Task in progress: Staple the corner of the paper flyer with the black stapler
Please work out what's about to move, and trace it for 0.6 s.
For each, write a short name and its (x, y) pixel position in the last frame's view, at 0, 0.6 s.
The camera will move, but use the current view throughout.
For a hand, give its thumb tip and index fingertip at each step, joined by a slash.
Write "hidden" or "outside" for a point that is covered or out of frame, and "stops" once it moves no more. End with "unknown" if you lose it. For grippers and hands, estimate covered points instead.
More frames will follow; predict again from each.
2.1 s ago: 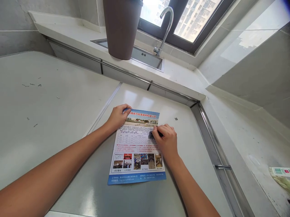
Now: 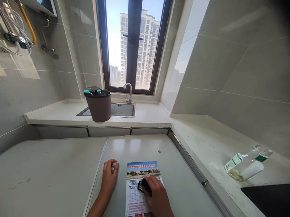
black stapler: (145, 187) (168, 183)
left hand: (118, 163)/(118, 163) (94, 169)/(97, 164)
right hand: (148, 189)/(144, 179) (166, 160)/(164, 158)

